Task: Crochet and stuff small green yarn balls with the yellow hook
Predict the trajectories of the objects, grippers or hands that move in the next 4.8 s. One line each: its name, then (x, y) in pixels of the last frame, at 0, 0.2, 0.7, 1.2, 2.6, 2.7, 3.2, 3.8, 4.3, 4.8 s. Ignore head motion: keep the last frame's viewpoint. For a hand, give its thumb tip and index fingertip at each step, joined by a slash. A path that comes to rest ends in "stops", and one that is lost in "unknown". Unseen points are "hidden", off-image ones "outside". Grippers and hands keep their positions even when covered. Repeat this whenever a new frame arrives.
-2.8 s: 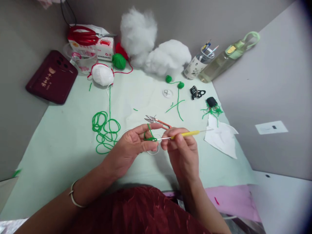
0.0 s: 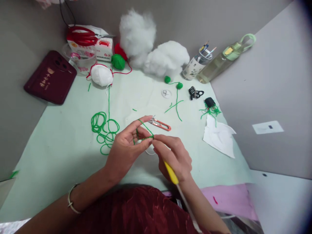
yellow crochet hook: (171, 172) (183, 158) (170, 164) (185, 137) (169, 160) (173, 159) (182, 138) (184, 136) (181, 140) (184, 136)
left hand: (154, 137)/(151, 118) (153, 134)/(156, 122) (155, 134)/(156, 123) (154, 134)/(155, 124) (156, 136)/(156, 122) (155, 134)/(157, 123) (156, 136)/(157, 126) (155, 135)/(156, 121) (158, 140)/(158, 127) (154, 136)/(154, 122)
right hand: (156, 148)/(149, 142) (164, 143)/(156, 138) (161, 143)/(154, 137) (169, 135)/(163, 134) (158, 142)/(152, 135) (160, 143)/(154, 136) (166, 136)/(159, 134) (171, 133)/(165, 134) (166, 136)/(159, 136) (169, 134)/(162, 135)

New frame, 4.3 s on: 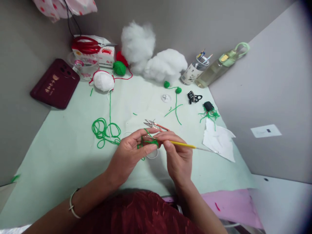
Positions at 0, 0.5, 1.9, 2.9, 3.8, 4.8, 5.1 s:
yellow crochet hook: (180, 144) (183, 140) (181, 143) (188, 149) (189, 138) (164, 169) (182, 139)
green crochet piece with trailing yarn: (155, 143) (153, 142) (152, 141) (150, 139) (153, 143) (150, 139) (153, 141)
left hand: (158, 144)/(158, 131) (154, 140)/(154, 126) (154, 141)/(155, 128) (150, 136)/(148, 123) (152, 139)/(150, 121) (154, 137)/(155, 126) (154, 137)/(155, 128)
right hand: (165, 140)/(159, 139) (169, 138)/(162, 139) (164, 138)/(156, 138) (170, 142)/(160, 141) (177, 138)/(165, 140) (158, 144)/(151, 140) (168, 137)/(161, 137)

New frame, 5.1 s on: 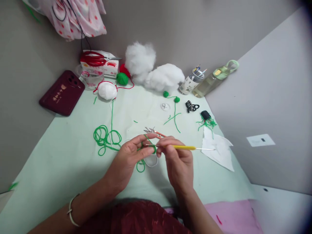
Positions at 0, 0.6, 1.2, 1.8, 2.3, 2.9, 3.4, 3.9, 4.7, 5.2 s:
yellow crochet hook: (181, 148) (179, 147) (175, 149) (178, 152) (176, 152) (177, 152) (179, 149) (182, 147) (177, 181) (182, 152)
green crochet piece with trailing yarn: (154, 149) (158, 148) (154, 150) (158, 153) (154, 149) (154, 147) (154, 148) stops
left hand: (155, 145)/(156, 136) (156, 147)/(157, 139) (154, 143)/(156, 135) (150, 141)/(150, 136) (150, 139)/(152, 133) (153, 145)/(150, 128) (153, 145)/(150, 128) (153, 147)/(147, 125) (156, 149)/(147, 126) (156, 147)/(152, 129)
right hand: (168, 145)/(162, 145) (159, 146)/(162, 145) (155, 148)/(158, 147) (158, 151)/(162, 151) (156, 147)/(161, 147) (159, 147)/(157, 144) (165, 146)/(163, 142) (168, 145)/(164, 144) (161, 158)/(152, 153) (165, 147)/(158, 146)

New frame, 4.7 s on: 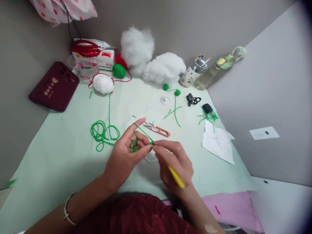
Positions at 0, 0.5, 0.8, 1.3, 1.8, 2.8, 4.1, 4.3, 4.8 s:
yellow crochet hook: (176, 177) (182, 147) (181, 154) (182, 141) (189, 156) (179, 147) (186, 158) (180, 167) (191, 150)
left hand: (154, 144)/(144, 120) (154, 143)/(150, 124) (151, 138)/(153, 128) (152, 143)/(155, 131) (150, 144)/(151, 130) (152, 142)/(152, 127) (149, 142)/(149, 127) (149, 142)/(148, 125) (151, 140)/(153, 129)
right hand: (159, 154)/(149, 149) (164, 143)/(156, 141) (164, 146)/(157, 141) (168, 140)/(161, 139) (170, 149)/(161, 147) (162, 141)/(154, 141) (166, 150)/(157, 147) (162, 154)/(153, 150) (171, 145)/(163, 143)

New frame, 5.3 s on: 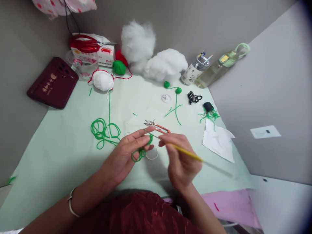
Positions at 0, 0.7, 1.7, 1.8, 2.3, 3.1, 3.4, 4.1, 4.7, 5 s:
yellow crochet hook: (186, 153) (190, 141) (183, 147) (182, 152) (180, 142) (190, 142) (176, 174) (167, 168) (186, 137) (191, 144)
green crochet piece with trailing yarn: (150, 138) (154, 144) (154, 143) (153, 143) (152, 142) (153, 144) (151, 141) (148, 138) (155, 142) (153, 143)
left hand: (152, 136)/(155, 129) (154, 140)/(154, 128) (155, 142)/(156, 128) (156, 141)/(156, 127) (154, 140)/(155, 128) (152, 141)/(155, 130) (154, 142)/(154, 127) (155, 139)/(157, 128) (154, 142)/(155, 129) (152, 141)/(155, 131)
right hand: (166, 145)/(160, 140) (176, 140)/(166, 139) (166, 142)/(157, 140) (161, 145)/(153, 140) (165, 139)/(159, 138) (176, 140)/(166, 140) (159, 151)/(149, 145) (158, 147)/(152, 141) (175, 137)/(166, 137) (177, 142)/(167, 140)

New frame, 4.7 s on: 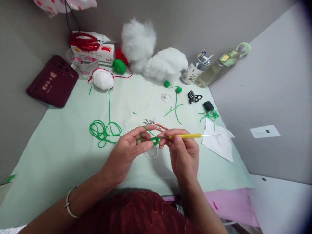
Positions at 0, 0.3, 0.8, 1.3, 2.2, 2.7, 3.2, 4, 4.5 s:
yellow crochet hook: (186, 136) (191, 142) (167, 174) (187, 142) (184, 144) (193, 148) (195, 152) (182, 143) (189, 139)
left hand: (154, 140)/(155, 128) (152, 140)/(155, 130) (156, 140)/(155, 127) (154, 140)/(157, 127) (156, 141)/(152, 121) (153, 140)/(152, 122) (153, 138)/(157, 126) (156, 141)/(158, 130) (153, 140)/(156, 129)
right hand: (175, 135)/(166, 136) (177, 141)/(167, 139) (160, 151)/(151, 145) (169, 139)/(163, 137) (165, 140)/(161, 139) (171, 143)/(164, 141) (170, 145)/(162, 141) (168, 138)/(161, 138) (176, 138)/(167, 139)

